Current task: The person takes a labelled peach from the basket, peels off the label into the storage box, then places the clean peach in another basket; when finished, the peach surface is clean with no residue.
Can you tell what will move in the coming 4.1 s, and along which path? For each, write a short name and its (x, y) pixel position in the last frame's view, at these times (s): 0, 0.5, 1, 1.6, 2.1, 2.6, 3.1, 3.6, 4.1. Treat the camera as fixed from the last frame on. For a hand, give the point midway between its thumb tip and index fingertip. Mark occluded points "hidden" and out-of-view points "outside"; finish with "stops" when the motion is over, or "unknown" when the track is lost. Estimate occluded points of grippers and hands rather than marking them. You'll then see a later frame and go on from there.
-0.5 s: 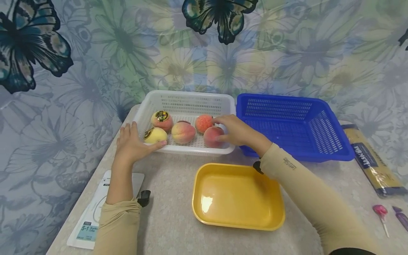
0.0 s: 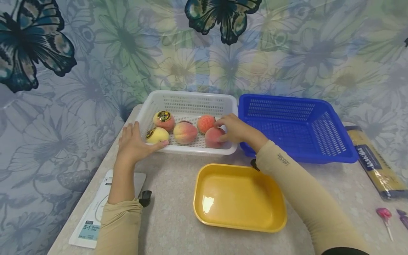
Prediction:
pink-yellow peach: (215, 137) (212, 139) (213, 139) (210, 140) (209, 141) (207, 141) (207, 137) (207, 128) (210, 125)
round black-gold label with white back: hidden (217, 131) (218, 133) (216, 135) (216, 137) (211, 138) (211, 133) (211, 125) (216, 122)
right hand: (210, 134) (204, 138) (205, 140) (205, 140) (205, 140) (204, 142) (202, 136) (201, 128) (205, 125)

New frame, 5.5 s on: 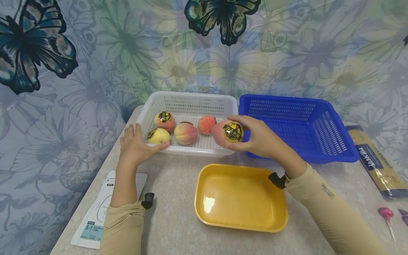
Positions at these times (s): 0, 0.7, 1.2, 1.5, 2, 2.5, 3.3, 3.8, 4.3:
pink-yellow peach: (227, 134) (236, 142) (240, 150) (240, 152) (240, 156) (237, 158) (234, 156) stops
round black-gold label with white back: (233, 132) (243, 140) (247, 149) (248, 151) (247, 156) stops
right hand: (222, 133) (232, 141) (235, 149) (236, 151) (235, 155) (234, 156) (237, 157) (237, 154) (238, 152)

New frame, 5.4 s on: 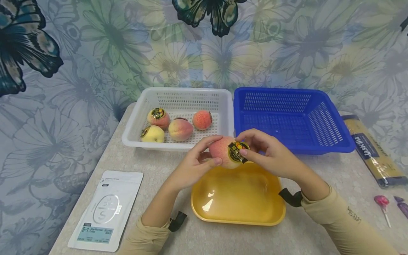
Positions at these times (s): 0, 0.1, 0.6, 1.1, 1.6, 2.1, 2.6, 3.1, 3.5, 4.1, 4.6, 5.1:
pink-yellow peach: (226, 152) (227, 152) (223, 149) (222, 148) (221, 147) (221, 147) (221, 146) (221, 145) (227, 145) (240, 138) (279, 123) (310, 113)
round black-gold label with white back: (238, 152) (239, 152) (243, 148) (249, 152) (251, 156) (255, 157) (249, 185) (245, 190) stops
left hand: (217, 149) (217, 149) (214, 146) (212, 145) (211, 144) (211, 144) (211, 143) (210, 141) (214, 141) (231, 132) (270, 115) (304, 105)
right hand: (233, 147) (234, 147) (239, 144) (247, 150) (251, 157) (254, 161) (244, 186) (239, 188) (239, 189) (277, 160) (318, 142) (329, 136)

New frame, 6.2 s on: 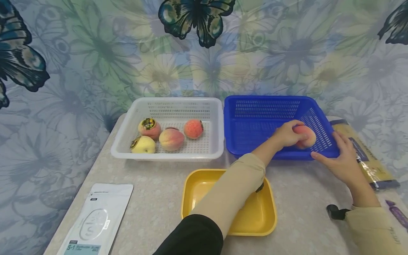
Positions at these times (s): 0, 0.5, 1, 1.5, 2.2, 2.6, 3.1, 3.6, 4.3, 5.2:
pink-yellow peach: (303, 137) (305, 141) (304, 142) (308, 144) (305, 146) stops
left hand: (301, 129) (305, 134) (301, 139) (306, 139) (343, 113) (253, 129) (158, 130) (130, 139) unknown
right hand: (318, 142) (318, 142) (318, 142) (319, 142) (317, 141) (318, 144) (298, 134) (237, 125) (182, 128) (183, 132)

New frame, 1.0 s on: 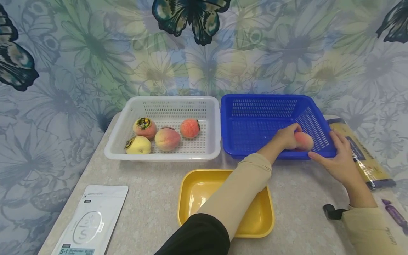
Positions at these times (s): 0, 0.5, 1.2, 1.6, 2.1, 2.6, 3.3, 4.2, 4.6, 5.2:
left hand: (299, 139) (304, 138) (342, 113) (250, 129) (153, 130) (124, 139) unknown
right hand: (316, 141) (316, 141) (314, 140) (316, 143) (296, 134) (234, 125) (178, 127) stops

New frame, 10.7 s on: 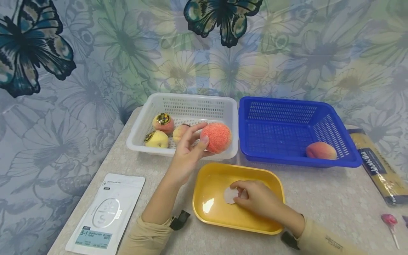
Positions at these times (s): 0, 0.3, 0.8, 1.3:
right hand: (227, 194) (227, 197) (230, 193) (285, 163)

